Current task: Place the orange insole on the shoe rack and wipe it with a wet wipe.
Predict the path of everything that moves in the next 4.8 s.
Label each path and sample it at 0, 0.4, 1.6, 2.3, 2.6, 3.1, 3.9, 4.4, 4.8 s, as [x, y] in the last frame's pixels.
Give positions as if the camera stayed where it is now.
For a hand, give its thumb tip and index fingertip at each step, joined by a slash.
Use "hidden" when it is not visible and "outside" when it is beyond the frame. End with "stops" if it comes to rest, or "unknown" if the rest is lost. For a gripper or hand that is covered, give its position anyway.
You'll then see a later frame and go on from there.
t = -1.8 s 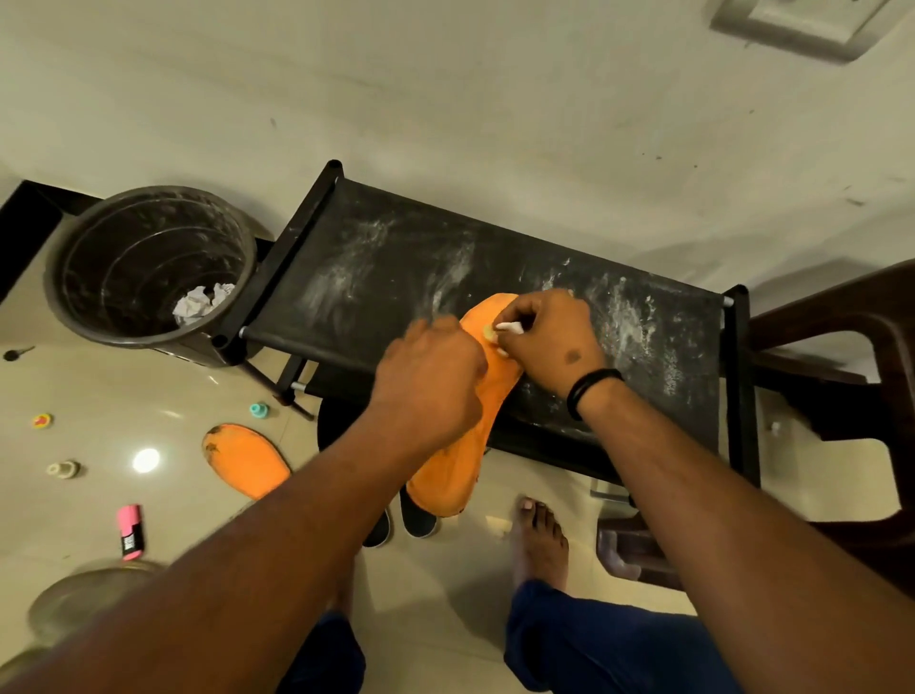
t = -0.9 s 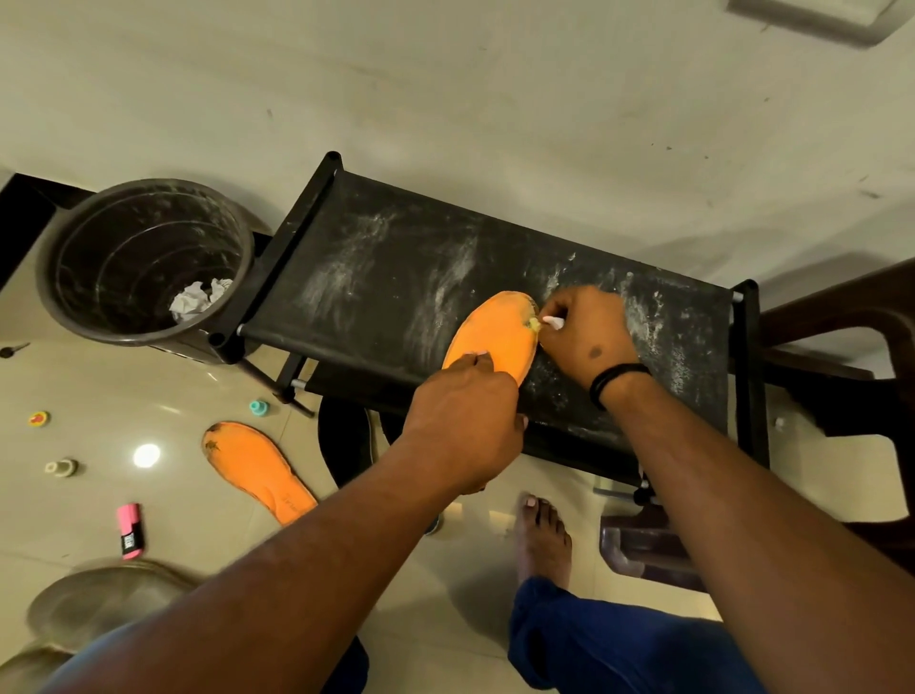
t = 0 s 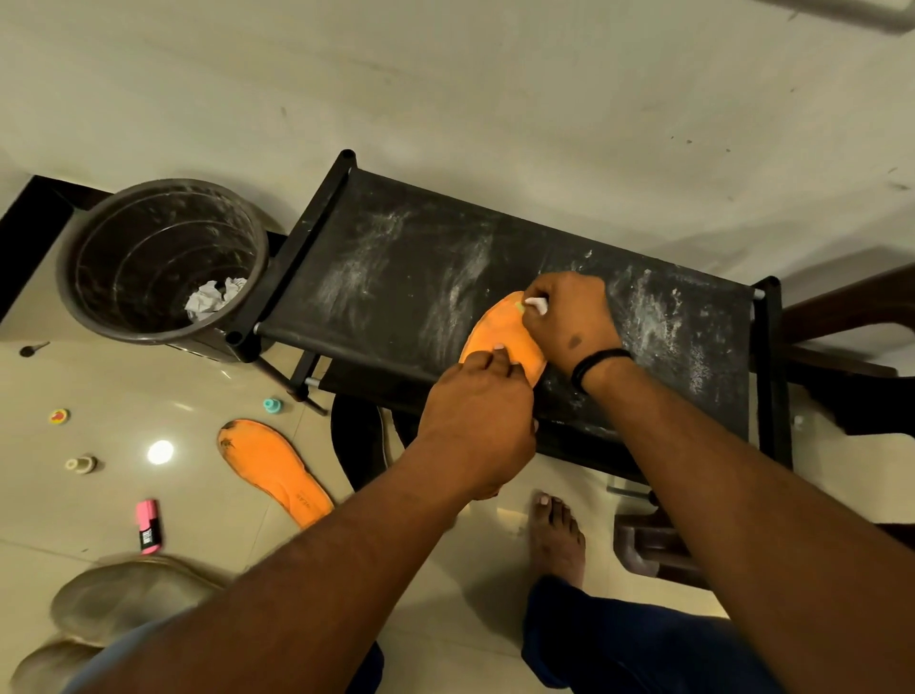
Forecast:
orange insole: [497, 348] [498, 347] [469, 350] [488, 344] [479, 345] [486, 343] [525, 360] [528, 377] [539, 413]
white wet wipe: [533, 305] [537, 298] [480, 321] [501, 309] [493, 319] [502, 315] [561, 280] [548, 340] [535, 345]
left hand: [536, 413]/[519, 363] [534, 416]/[516, 366] [534, 410]/[520, 402] [537, 409]/[525, 383] [536, 409]/[523, 392] [527, 411]/[523, 394] [539, 404]/[507, 389] [547, 414]/[511, 388] [566, 420]/[532, 355]
right hand: [535, 303]/[524, 302] [543, 300]/[530, 299] [483, 320]/[471, 324] [514, 306]/[497, 309] [496, 318]/[480, 323] [500, 321]/[484, 326] [558, 277]/[551, 278] [543, 343]/[538, 337] [534, 347]/[530, 342]

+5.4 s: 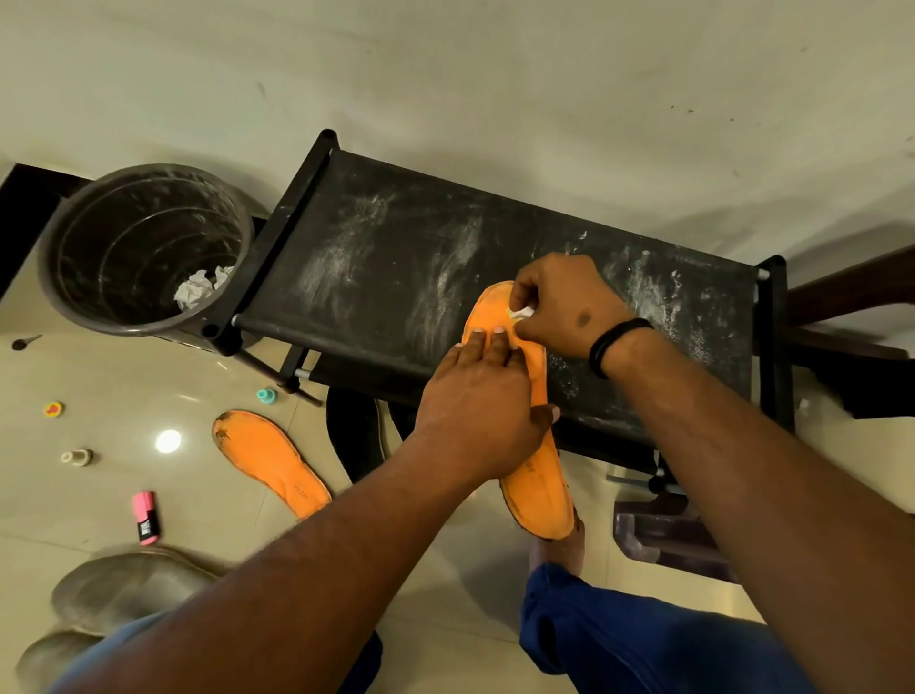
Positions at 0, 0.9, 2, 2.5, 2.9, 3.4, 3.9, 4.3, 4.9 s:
white wet wipe: [520, 313] [494, 295] [513, 282] [475, 306] [508, 285] [468, 304] [538, 310] [527, 300] [505, 296]
left hand: [555, 406]/[522, 333] [558, 407]/[525, 343] [557, 414]/[525, 347] [556, 409]/[525, 369] [556, 411]/[524, 351] [554, 406]/[527, 374] [553, 415]/[521, 336] [554, 415]/[523, 339] [556, 413]/[528, 338]
right hand: [528, 316]/[517, 315] [502, 294]/[488, 299] [515, 285]/[499, 289] [486, 310]/[470, 318] [504, 295]/[490, 300] [478, 304]/[465, 312] [535, 322]/[531, 317] [527, 311]/[518, 310] [517, 296]/[504, 295]

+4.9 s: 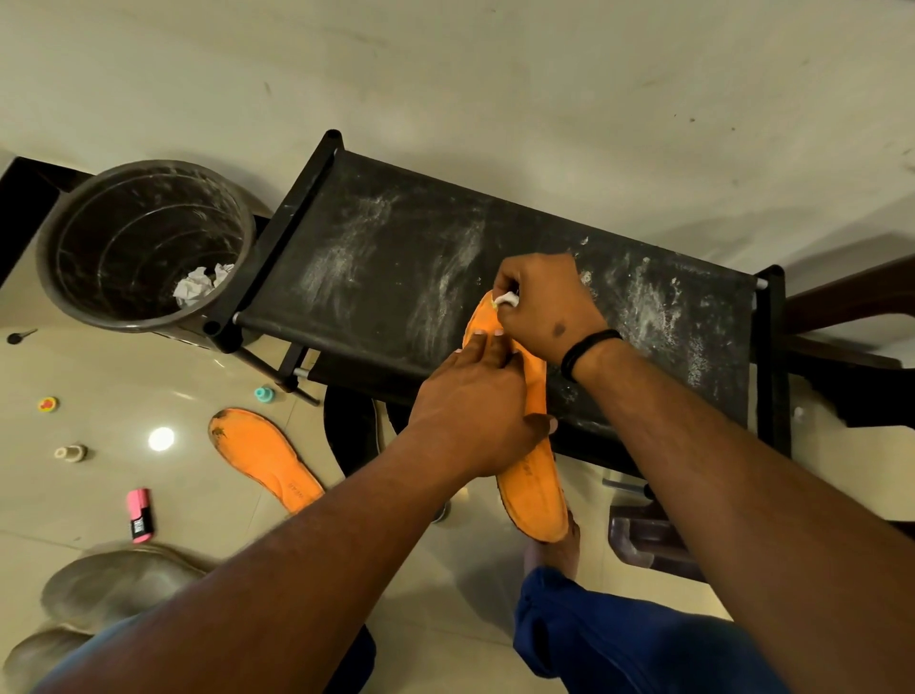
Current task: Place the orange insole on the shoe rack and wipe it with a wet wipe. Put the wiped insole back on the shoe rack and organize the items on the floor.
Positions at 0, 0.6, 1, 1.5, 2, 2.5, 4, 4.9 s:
orange insole: [530, 406] [522, 414] [522, 409] [199, 403] [213, 535] [212, 513] [122, 547] [122, 547]
white wet wipe: [506, 299] [540, 289] [539, 325] [327, 330] [271, 509] [268, 494] [251, 361] [166, 241]
left hand: [555, 417]/[528, 342] [539, 382]/[484, 320] [515, 332]/[489, 331] [151, 327]/[156, 330] [166, 527]/[160, 522] [172, 517]/[143, 519] [160, 401]/[170, 389] [13, 270]/[11, 253]
right hand: [517, 299]/[505, 299] [543, 299]/[534, 279] [549, 323]/[537, 319] [250, 354]/[233, 345] [231, 519]/[211, 514] [240, 506]/[223, 496] [177, 393]/[176, 377] [54, 253]/[55, 233]

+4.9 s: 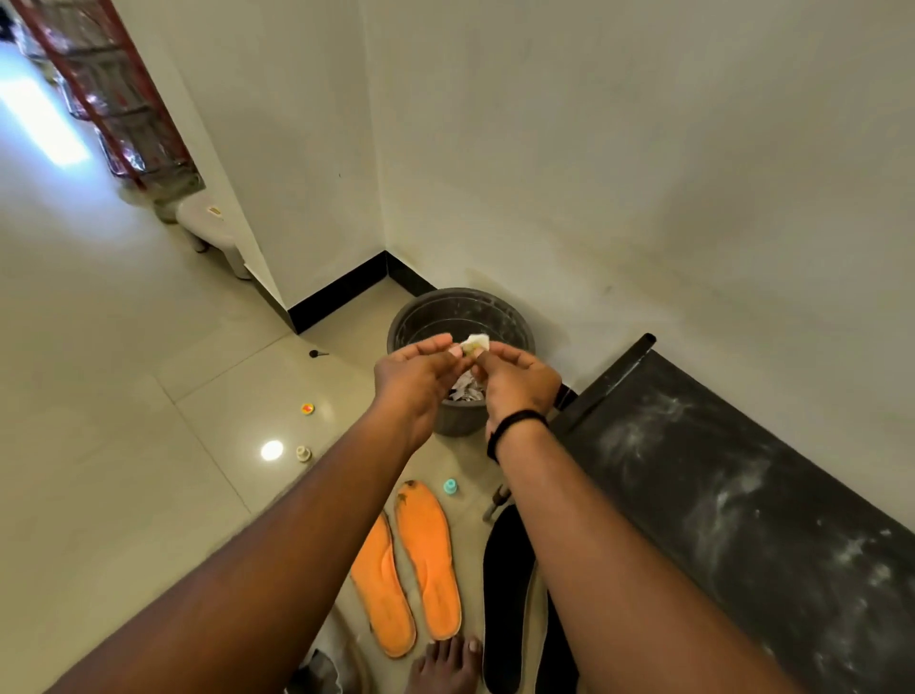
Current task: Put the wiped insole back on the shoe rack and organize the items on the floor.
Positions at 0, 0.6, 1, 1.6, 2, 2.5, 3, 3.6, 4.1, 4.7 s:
orange insole: [379, 580] [379, 580] [379, 580] [379, 580] [390, 560] [386, 554] [399, 559] [468, 513] [774, 465] [713, 485]
orange insole: [429, 555] [429, 555] [429, 555] [429, 555] [427, 546] [424, 549] [429, 558] [544, 462] [786, 506] [731, 523]
white wet wipe: [473, 348] [453, 373] stops
left hand: [456, 356]/[452, 344] [410, 440]/[417, 436] [409, 572]/[419, 568] [391, 655]/[406, 658] [410, 624]/[372, 624] [417, 618]/[387, 618] [393, 606]/[403, 592] [480, 520]/[487, 523] [706, 513]/[703, 506] [657, 527]/[636, 509]
right hand: [474, 354]/[484, 343] [458, 421]/[450, 405] [429, 558]/[424, 543] [398, 659]/[391, 656] [429, 614]/[453, 588] [428, 625]/[448, 593] [439, 607]/[438, 573] [580, 514]/[576, 459] [778, 589]/[806, 551] [745, 592]/[767, 554]

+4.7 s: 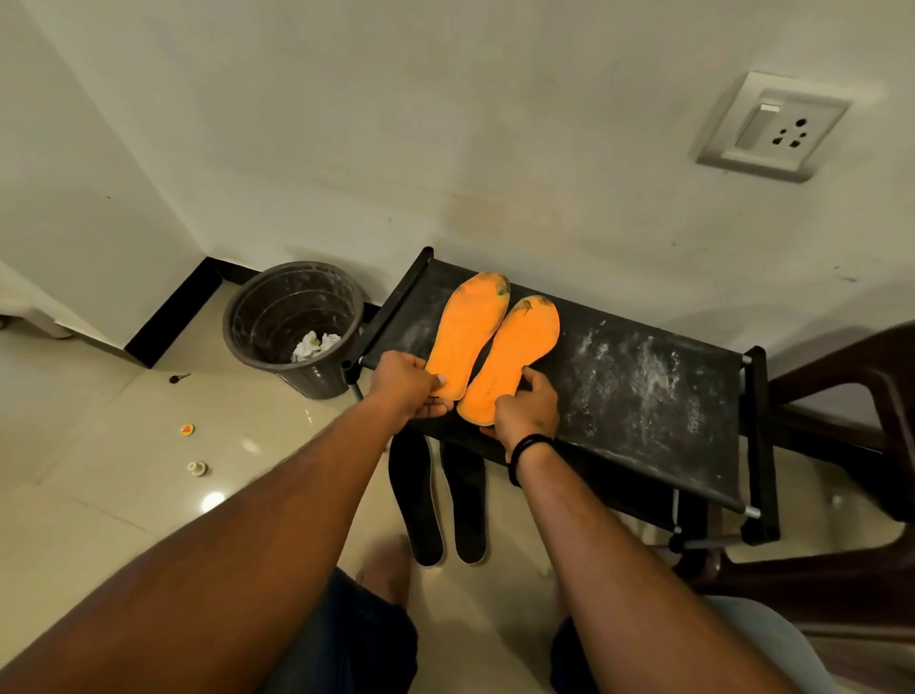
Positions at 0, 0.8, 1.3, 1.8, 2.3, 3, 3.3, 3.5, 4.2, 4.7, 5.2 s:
orange insole: [466, 335] [458, 336] [458, 335] [525, 349] stops
orange insole: [509, 359] [505, 358] [507, 356] [541, 363] stops
black insole: [415, 494] [415, 494] [415, 494] [415, 494] [415, 484] [416, 490] [424, 501] [426, 511] [486, 472] [598, 378] [592, 374]
black insole: [466, 501] [466, 501] [466, 501] [466, 501] [464, 485] [462, 498] [469, 495] [472, 521] [566, 428] [667, 381] [646, 389]
left hand: [440, 379]/[429, 375] [435, 381]/[424, 373] [441, 382]/[415, 386] [413, 402]/[407, 423] [429, 507]/[419, 509] [424, 513]/[417, 522] [423, 508]/[414, 513] [421, 511]/[413, 514] [480, 506]/[494, 524] [578, 391]/[582, 398] [578, 393]/[565, 394]
right hand: [503, 394]/[517, 366] [512, 396]/[501, 387] [508, 393]/[519, 371] [383, 443]/[381, 449] [451, 504]/[449, 510] [465, 522]/[477, 509] [480, 508]/[485, 503] [487, 514]/[486, 511] [638, 516]/[621, 491] [688, 440]/[726, 392] [645, 429]/[675, 413]

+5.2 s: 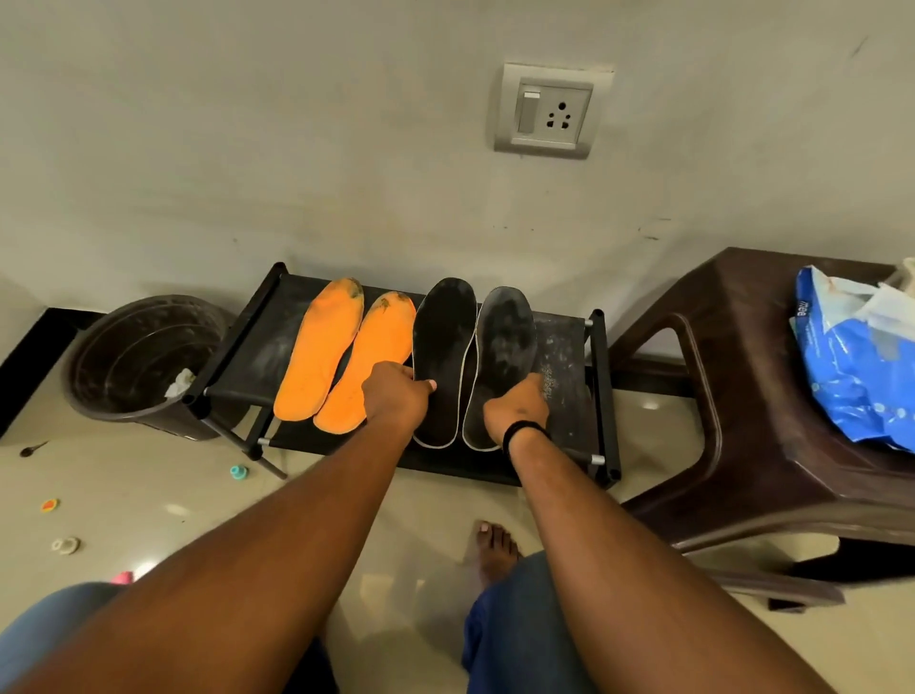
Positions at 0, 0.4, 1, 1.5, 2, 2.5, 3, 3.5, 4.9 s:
left hand: [432, 382]/[423, 384] [425, 396]/[407, 373] [420, 407]/[416, 378] [436, 398]/[421, 379] [392, 358]/[400, 369] [82, 389]/[112, 414] outside outside outside
right hand: [493, 403]/[521, 382] [479, 411]/[509, 389] [502, 411]/[511, 403] [507, 412]/[528, 401] [432, 363]/[446, 343] [88, 347]/[115, 324] unknown

